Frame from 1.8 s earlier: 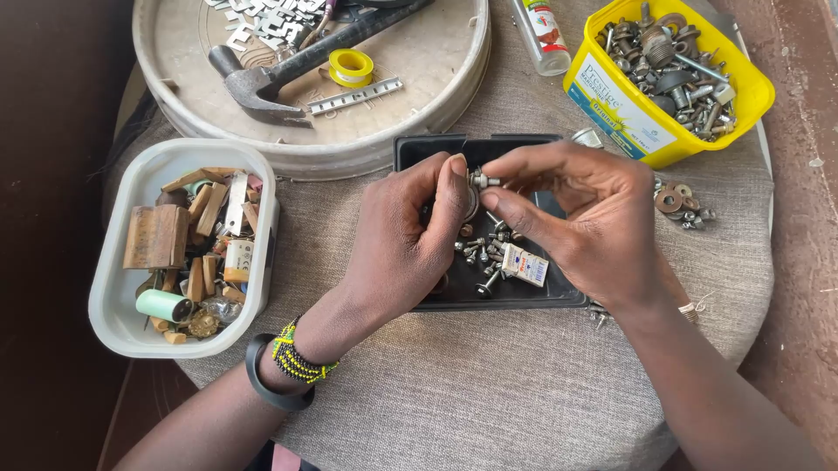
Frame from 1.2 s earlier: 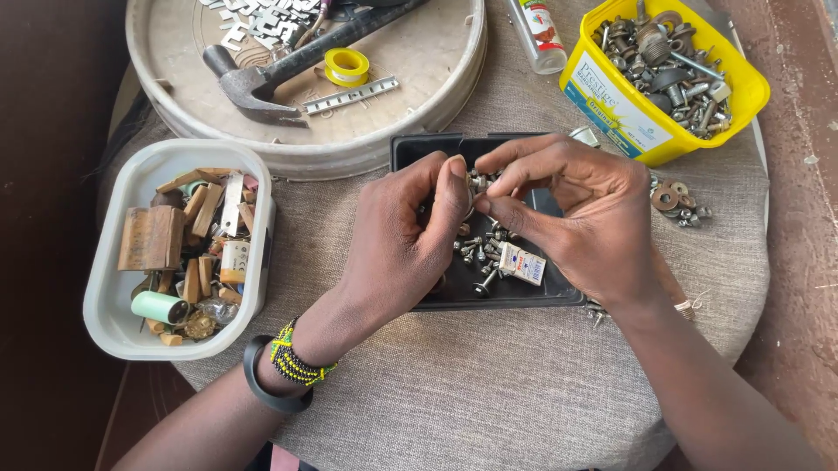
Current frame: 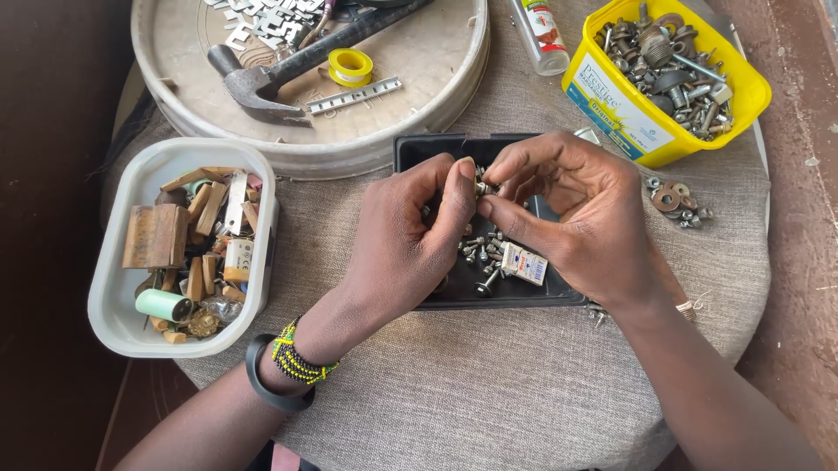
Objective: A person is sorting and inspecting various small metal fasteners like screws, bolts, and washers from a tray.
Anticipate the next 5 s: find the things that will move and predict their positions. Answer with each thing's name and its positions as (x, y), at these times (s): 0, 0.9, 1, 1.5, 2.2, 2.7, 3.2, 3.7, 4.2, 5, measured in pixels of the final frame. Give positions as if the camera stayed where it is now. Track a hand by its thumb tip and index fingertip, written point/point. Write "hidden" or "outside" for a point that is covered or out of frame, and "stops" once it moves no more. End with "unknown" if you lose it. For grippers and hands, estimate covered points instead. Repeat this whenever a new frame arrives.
left hand: (468, 168)/(454, 217) (461, 160)/(437, 216) (463, 164)/(443, 218) (481, 178)/(456, 222) (475, 170)/(448, 220) stops
right hand: (482, 206)/(495, 179) (488, 192)/(487, 170) (487, 199)/(491, 176) (491, 200)/(499, 183) (491, 197)/(489, 179) (495, 191)/(518, 172) (492, 196)/(493, 174) (495, 191)/(500, 172) (493, 193)/(494, 176) (484, 206)/(503, 149)

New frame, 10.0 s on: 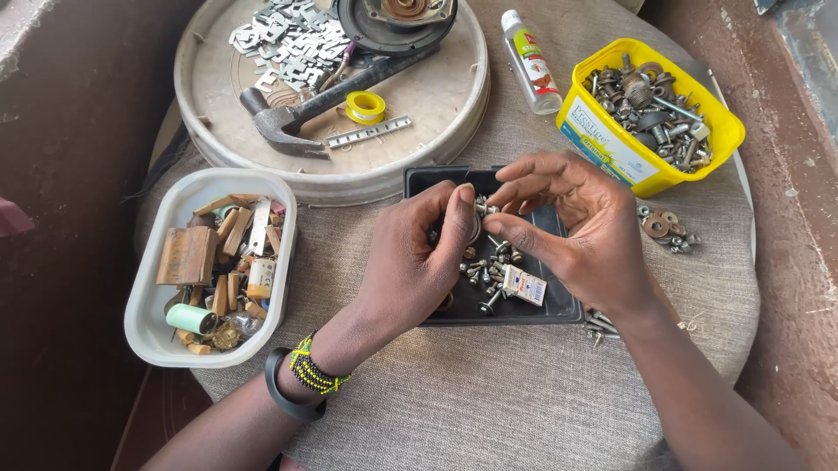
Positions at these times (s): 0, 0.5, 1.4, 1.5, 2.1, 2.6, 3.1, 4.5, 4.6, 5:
right hand: (488, 223)/(501, 178) (486, 229)/(508, 172) (485, 226)/(499, 180) (485, 232)/(503, 172) (485, 231)/(502, 173) (486, 222)/(495, 180) (485, 233)/(503, 179) (488, 226)/(489, 202) (487, 234)/(495, 196) (490, 221)/(488, 199)

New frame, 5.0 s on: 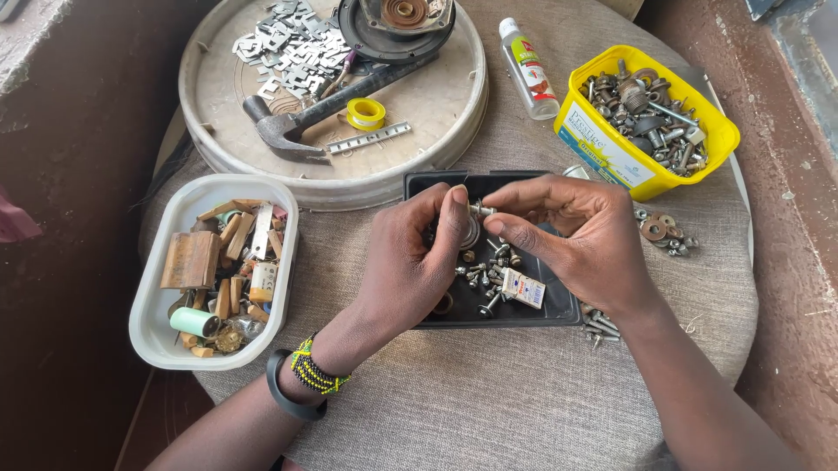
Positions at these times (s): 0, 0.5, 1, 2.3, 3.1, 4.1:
small silver nut: (490, 212) (489, 213) (489, 215) (486, 221) (592, 213) hidden
left hand: (461, 193)/(443, 242) (462, 193)/(441, 243) (461, 195)/(440, 243) (463, 203)/(441, 246) (460, 200)/(441, 247) (484, 224)/(458, 257)
right hand: (490, 224)/(488, 203) (488, 232)/(494, 200) (486, 237)/(498, 205) (477, 233)/(476, 210) (591, 220)/(599, 204) (497, 267)/(507, 220)

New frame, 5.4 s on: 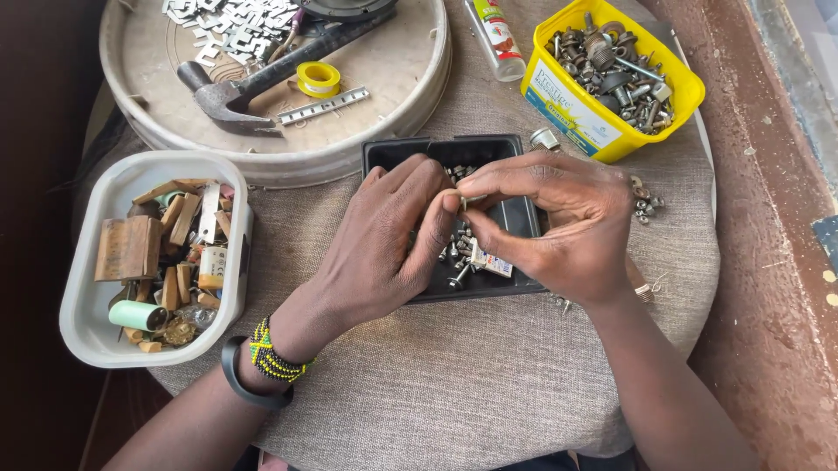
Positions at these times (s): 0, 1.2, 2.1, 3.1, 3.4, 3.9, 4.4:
short silver bolt: (465, 201) (456, 209) (466, 195) (472, 252) (507, 252) (549, 251) (579, 251)
small metal washer: (463, 203) (457, 209) (468, 195) (474, 251) (559, 221) (646, 191) hidden
left hand: (453, 200)/(437, 222) (438, 189)/(423, 217) (448, 197)/(427, 226) (468, 221)/(465, 234) (467, 223)/(448, 241) (475, 224)/(446, 238) (494, 250)/(473, 239)
right hand: (464, 200)/(465, 185) (457, 213)/(459, 195) (468, 203)/(468, 176) (473, 253)/(477, 252) (522, 239)/(531, 231) (647, 198)/(649, 159) (581, 251)/(573, 239)

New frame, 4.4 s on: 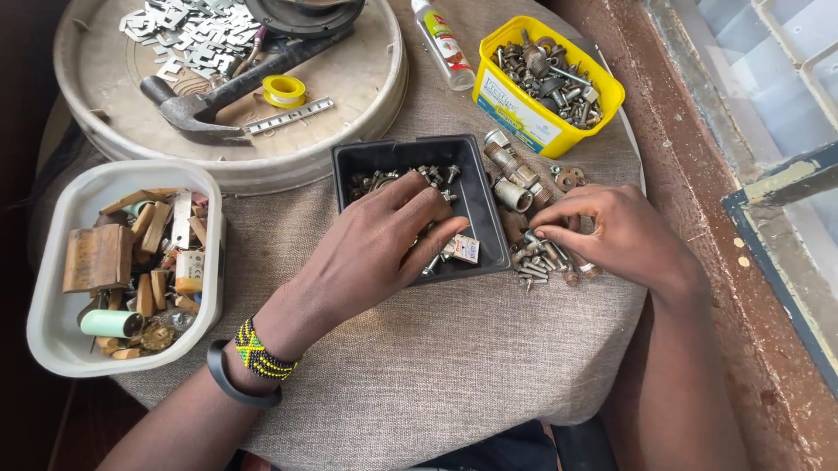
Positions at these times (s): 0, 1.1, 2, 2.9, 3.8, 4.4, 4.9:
short silver bolt: (537, 235) (550, 259) hidden hidden hidden hidden hidden
dark screw with washer: hidden hidden (424, 206) (426, 155) (415, 160) (428, 154) (418, 154)
left hand: (462, 230)/(443, 224) (401, 163)/(384, 175) (401, 191)/(394, 200) (388, 160)/(420, 164) (401, 171)/(411, 142) (417, 161)/(423, 134) (408, 160)/(420, 134)
right hand: (538, 235)/(531, 226) (574, 261)/(551, 251) (433, 213)/(428, 201) (433, 161)/(421, 147) (423, 163)/(413, 160) (425, 171)/(426, 149) (430, 157)/(416, 155)

